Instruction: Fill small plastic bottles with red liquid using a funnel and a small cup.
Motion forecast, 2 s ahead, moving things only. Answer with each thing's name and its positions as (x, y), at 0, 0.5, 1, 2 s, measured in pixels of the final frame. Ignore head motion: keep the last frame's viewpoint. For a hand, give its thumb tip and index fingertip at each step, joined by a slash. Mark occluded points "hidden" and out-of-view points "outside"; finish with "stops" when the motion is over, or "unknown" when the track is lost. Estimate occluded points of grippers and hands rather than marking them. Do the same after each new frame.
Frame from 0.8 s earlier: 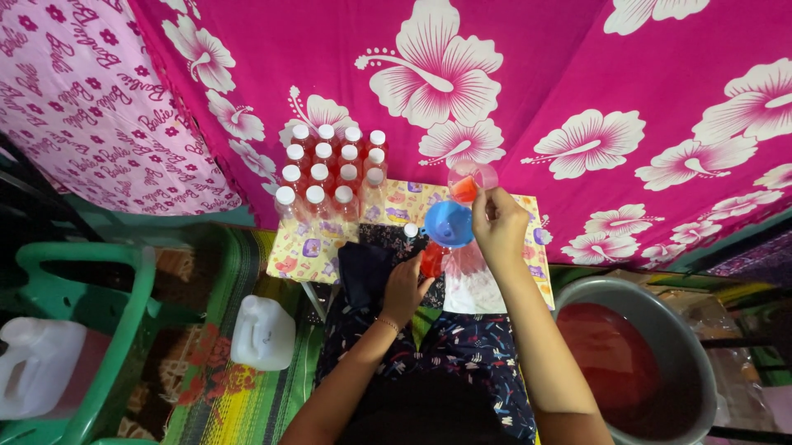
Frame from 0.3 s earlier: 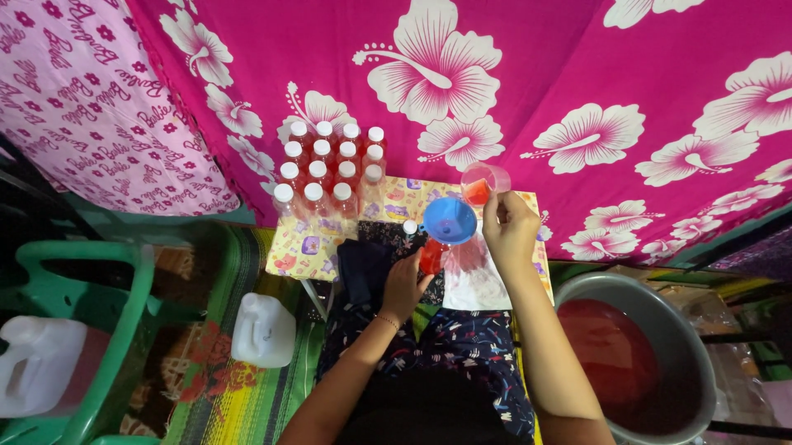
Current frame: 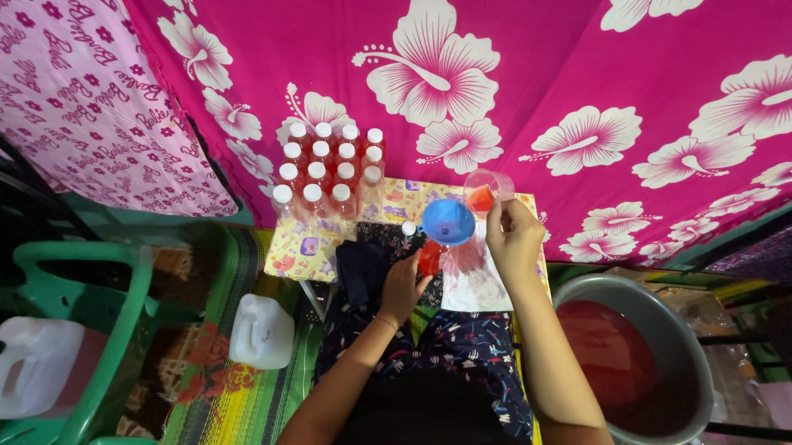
small clear plastic cup: (486, 193) (486, 199) (468, 199) (461, 181)
right hand: (499, 203)/(495, 219) (498, 213)/(494, 229) (480, 210)/(477, 226) (471, 191)/(470, 207)

